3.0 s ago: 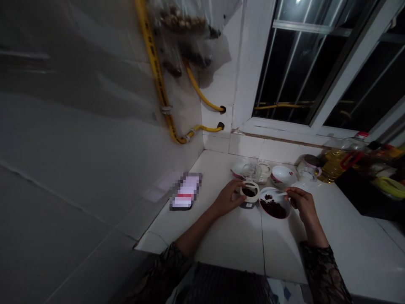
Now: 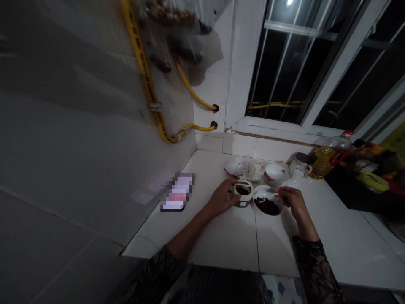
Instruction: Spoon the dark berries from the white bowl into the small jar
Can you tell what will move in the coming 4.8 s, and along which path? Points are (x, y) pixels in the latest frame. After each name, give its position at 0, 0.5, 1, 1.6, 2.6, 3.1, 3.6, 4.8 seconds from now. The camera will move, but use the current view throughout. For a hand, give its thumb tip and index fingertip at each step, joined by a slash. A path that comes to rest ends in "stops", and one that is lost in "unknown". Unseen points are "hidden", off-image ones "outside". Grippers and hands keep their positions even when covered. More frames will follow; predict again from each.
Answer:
small white plastic spoon: (270, 195) (271, 196) (271, 195) (252, 190) (270, 196) (272, 194) (269, 190) (262, 192)
right hand: (277, 190)/(275, 192) (278, 191)/(276, 191) (279, 190)/(277, 191) (263, 192)/(257, 191) (278, 189)/(275, 191) (280, 190)/(278, 190) (278, 186)/(277, 187) (271, 191)/(265, 192)

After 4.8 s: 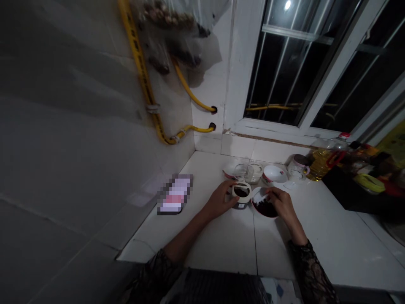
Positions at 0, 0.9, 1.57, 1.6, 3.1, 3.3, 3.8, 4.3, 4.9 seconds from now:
small white plastic spoon: (260, 193) (268, 195) (252, 191) (254, 190) (268, 196) (268, 196) (264, 187) (268, 188) (266, 196)
right hand: (269, 193)/(264, 194) (277, 191)/(274, 192) (264, 193)/(256, 191) (266, 193)/(258, 190) (277, 192)/(274, 192) (278, 192)/(274, 191) (275, 185)/(272, 185) (280, 186)/(275, 185) (276, 191)/(271, 191)

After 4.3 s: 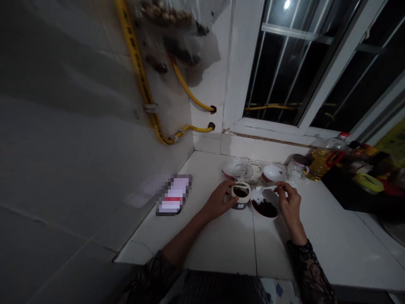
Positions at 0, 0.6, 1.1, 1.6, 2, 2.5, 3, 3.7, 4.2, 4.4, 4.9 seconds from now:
small white plastic spoon: (267, 188) (266, 196) (268, 195) (260, 188) (263, 188) (261, 196) (265, 196) (267, 196) (256, 187) (249, 191) (266, 195)
right hand: (280, 186)/(274, 185) (275, 190)/(271, 191) (277, 191)/(274, 191) (273, 185)/(269, 185) (278, 187)/(272, 186) (270, 193)/(264, 194) (276, 191)/(271, 191) (277, 192)/(275, 191) (269, 185)/(265, 184) (261, 194)/(253, 192) (274, 192)/(268, 192)

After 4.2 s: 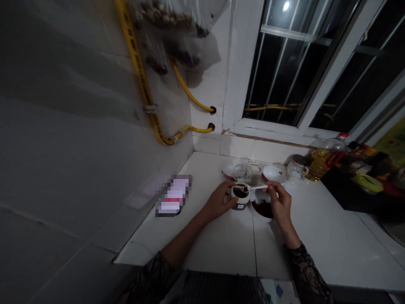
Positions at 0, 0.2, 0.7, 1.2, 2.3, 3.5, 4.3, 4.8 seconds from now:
small white plastic spoon: (256, 187) (249, 191) (265, 196) (266, 197) (267, 196) stops
right hand: (269, 186)/(265, 184) (260, 195)/(253, 192) (274, 193)/(268, 193) (276, 191)/(272, 192) (277, 191)/(275, 192) (274, 191)/(269, 189) (275, 191)/(273, 191) (277, 190)/(275, 190)

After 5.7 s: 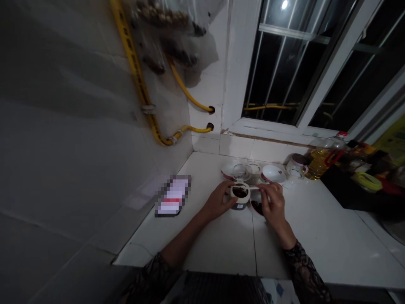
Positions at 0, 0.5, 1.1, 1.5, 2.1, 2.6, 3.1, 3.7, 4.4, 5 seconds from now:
small white plastic spoon: (253, 188) (266, 193) (264, 196) (266, 196) (264, 191) (256, 190) (261, 197) (265, 197) (267, 195) (256, 188)
right hand: (262, 190)/(256, 189) (275, 190)/(269, 189) (273, 190)/(270, 191) (276, 191)/(272, 191) (275, 186)/(273, 187) (270, 192)/(261, 190) (267, 192)/(262, 194) (275, 189)/(272, 191) (277, 189)/(274, 190) (270, 185)/(266, 185)

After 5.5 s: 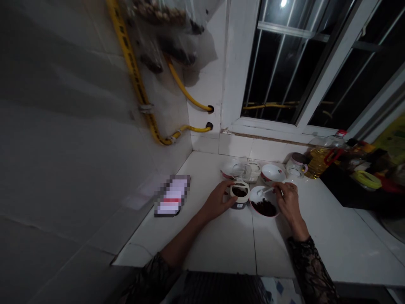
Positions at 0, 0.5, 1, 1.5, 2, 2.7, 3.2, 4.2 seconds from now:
small white plastic spoon: (266, 190) (263, 197) (266, 194) (254, 188) (266, 193) (267, 195) (268, 195) (249, 189)
right hand: (275, 187)/(270, 187) (272, 190)/(269, 191) (275, 189)/(273, 189) (266, 188)/(261, 186) (275, 190)/(269, 190) (276, 189)/(273, 191) (277, 189)/(274, 190) (261, 193)/(252, 192)

